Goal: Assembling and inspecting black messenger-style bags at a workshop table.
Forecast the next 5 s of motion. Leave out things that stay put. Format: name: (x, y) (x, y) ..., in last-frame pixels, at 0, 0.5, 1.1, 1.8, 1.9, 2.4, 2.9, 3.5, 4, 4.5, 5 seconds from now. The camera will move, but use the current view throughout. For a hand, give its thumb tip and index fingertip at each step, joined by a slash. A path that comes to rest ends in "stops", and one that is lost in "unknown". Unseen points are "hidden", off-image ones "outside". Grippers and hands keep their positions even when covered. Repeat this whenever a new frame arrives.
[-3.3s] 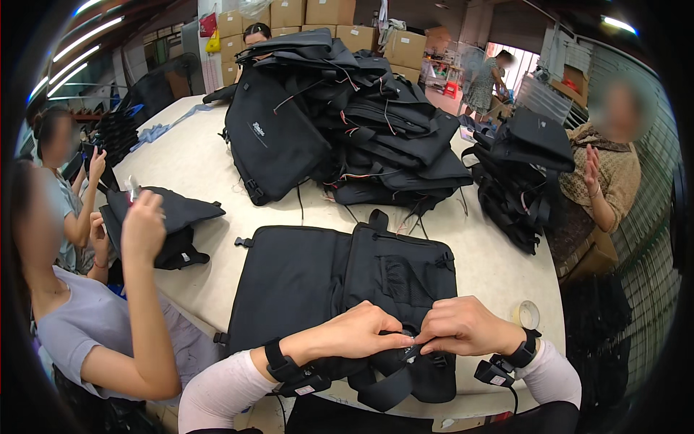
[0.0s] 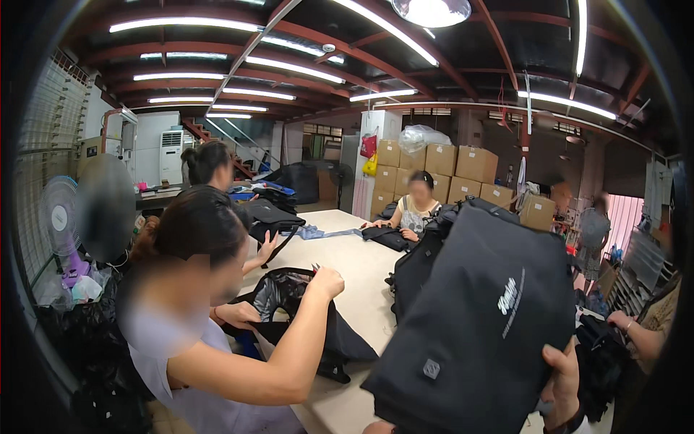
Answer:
black messenger bag: (477, 320) (331, 248) (333, 262) stops
black messenger bag: (410, 277) (410, 277) (425, 300) (425, 355) (437, 360) (497, 377) (480, 383) (521, 409) (506, 414) (517, 423) (514, 420)
left hand: (407, 429)/(405, 423) (399, 432)/(399, 433) (398, 425)/(398, 427) (393, 423)/(397, 420) (391, 421)/(394, 409) (415, 420)/(419, 407) (403, 421)/(414, 411) outside outside/(452, 432) stops
right hand: (544, 352)/(550, 314) (413, 287)/(415, 279) (445, 333)/(446, 337) (470, 374)/(469, 362) (492, 384)/(489, 371) outside/(530, 424) outside outside/(541, 433) outside (558, 426)/(552, 417) (548, 432)/(539, 427)

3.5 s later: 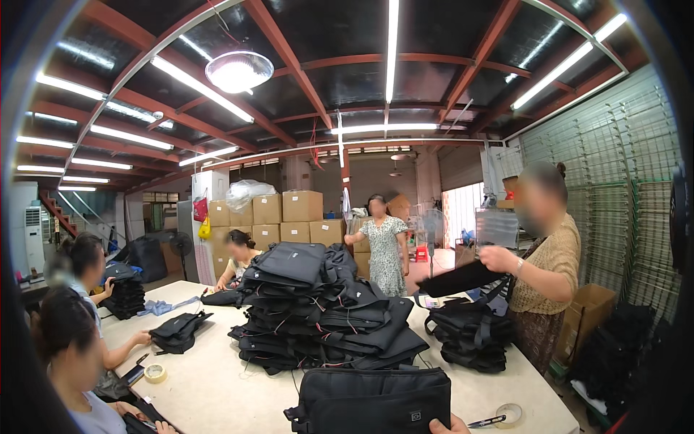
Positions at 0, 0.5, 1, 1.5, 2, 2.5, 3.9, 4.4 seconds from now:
black messenger bag: (374, 404) (355, 413) (363, 417) (362, 414) (363, 410) (373, 409) (333, 401) (333, 401)
left hand: outside outside outside outside outside outside/(330, 431) outside outside
right hand: (430, 422)/(420, 415) (429, 419)/(403, 427) (431, 404)/(422, 399) (429, 411)/(419, 410) (434, 405)/(412, 412) (435, 404)/(414, 411) outside outside

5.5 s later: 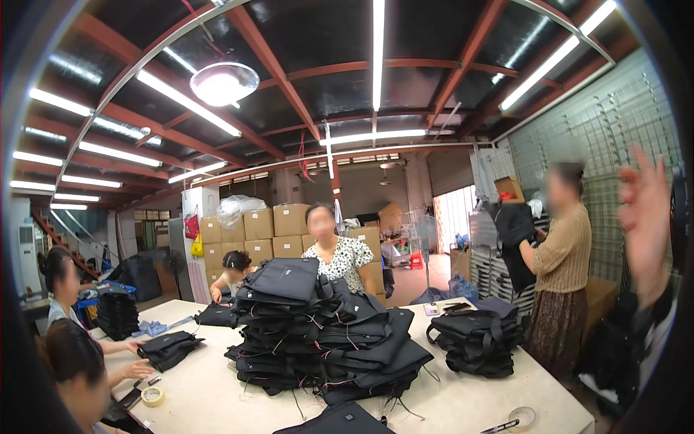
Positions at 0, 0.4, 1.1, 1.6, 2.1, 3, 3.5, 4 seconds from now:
black messenger bag: (336, 422) (336, 422) (336, 422) outside outside stops
black thread snips: (501, 426) (501, 426) (501, 426) (501, 426) (501, 426) (492, 433) outside outside

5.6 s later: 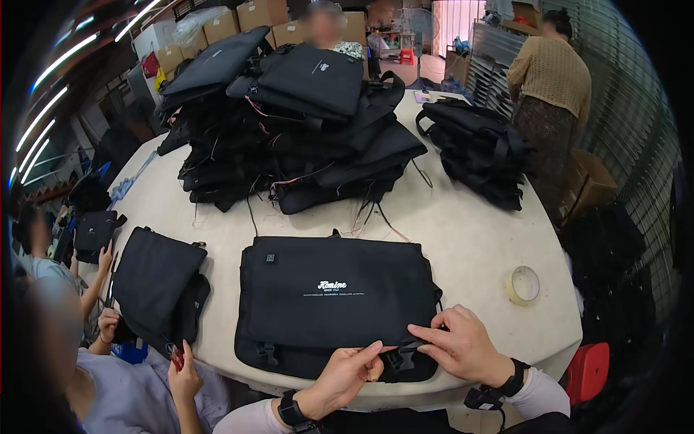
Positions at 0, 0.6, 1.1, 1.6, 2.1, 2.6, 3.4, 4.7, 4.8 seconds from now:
black messenger bag: (336, 306) (336, 306) (336, 306) (344, 304) (346, 305) (359, 314) (393, 311) (395, 319) (395, 320)
black thread snips: (413, 344) (415, 341) (414, 341) (439, 343) (447, 331) (469, 306) (498, 271) (341, 304) (341, 304)
left hand: (377, 340)/(394, 348) (378, 339)/(396, 347) (380, 340)/(397, 349) (389, 343)/(407, 345) (240, 339)/(245, 327) (293, 366)/(295, 352) (320, 308)/(328, 309) stops
right hand: (422, 350)/(414, 329) (419, 346)/(421, 335) (420, 345)/(423, 336) (423, 345)/(436, 312) (431, 332)/(440, 306) (454, 314)/(455, 284) (490, 277)/(489, 259) (352, 308)/(355, 299) (351, 308)/(354, 300)

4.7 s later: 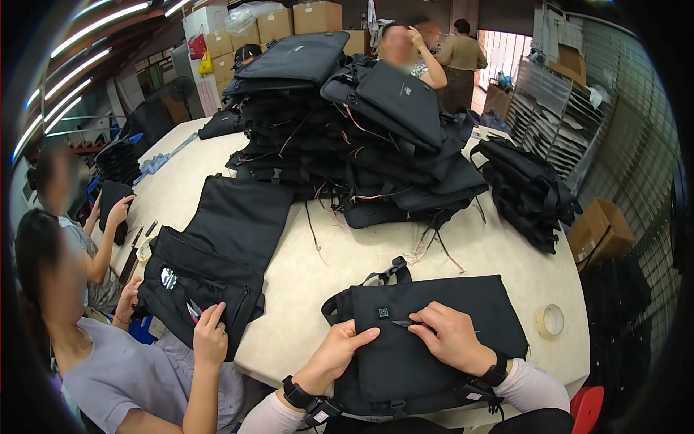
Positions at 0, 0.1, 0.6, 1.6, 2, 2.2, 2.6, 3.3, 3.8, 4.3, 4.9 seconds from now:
black thread snips: (407, 323) (406, 323) (404, 322) (490, 336) (535, 333) (531, 323) (402, 385) (381, 379) (377, 379) (533, 314) (530, 343)
left hand: (377, 329)/(382, 325) (377, 329)/(382, 325) (377, 329)/(381, 324) (356, 329)/(365, 329) (359, 385)/(354, 361) (356, 385)/(352, 359) (356, 379)/(360, 353) (359, 376)/(366, 352) (356, 379)/(362, 355) (347, 390)/(363, 373) (358, 384)/(381, 374)
right hand: (412, 328)/(415, 320) (411, 328)/(415, 320) (411, 328)/(414, 321) (482, 347)/(480, 328) (523, 340)/(521, 332) (531, 334)/(530, 324) (411, 387)/(411, 373) (393, 380)/(387, 369) (390, 380)/(384, 371) (520, 328)/(517, 317) (518, 345)/(513, 335)

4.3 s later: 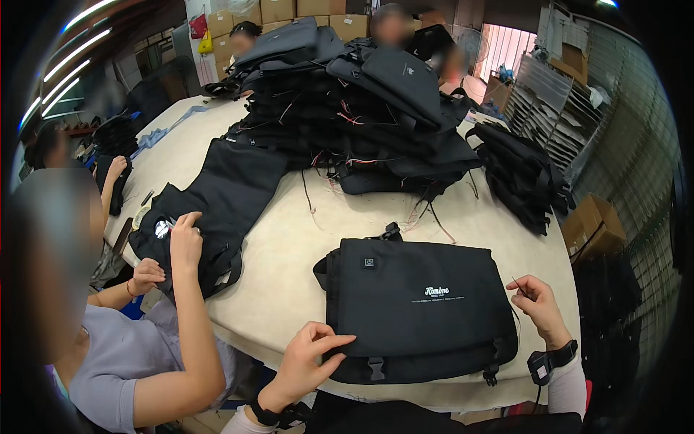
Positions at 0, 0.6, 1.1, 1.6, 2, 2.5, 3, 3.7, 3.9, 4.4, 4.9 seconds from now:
black messenger bag: (418, 309) (427, 311) (422, 315) (414, 306) (414, 263) (427, 255) (425, 251) (455, 267) (457, 271) (460, 280) (456, 284)
black thread snips: (523, 289) (520, 320) (525, 318) (542, 252) (507, 225) (521, 224) (520, 233) (530, 258) (535, 253) (519, 237) (516, 239)
left hand: (335, 358)/(352, 340) (347, 351)/(370, 340) (344, 362)/(365, 350) (337, 265)/(347, 253) (334, 179)/(347, 187) (354, 185)/(367, 189) (334, 178)/(348, 180) (495, 221)/(502, 192) (499, 228)/(498, 213) (500, 243)/(501, 231) (501, 247)/(500, 235)
right hand: (510, 302)/(507, 291) (508, 321)/(503, 311) (507, 330)/(504, 315) (520, 257)/(523, 260) (491, 226)/(495, 229) (507, 224)/(510, 226) (504, 227)/(504, 229) (511, 250)/(514, 258) (524, 246)/(523, 245) (522, 247)/(528, 226) (520, 247)/(523, 227)

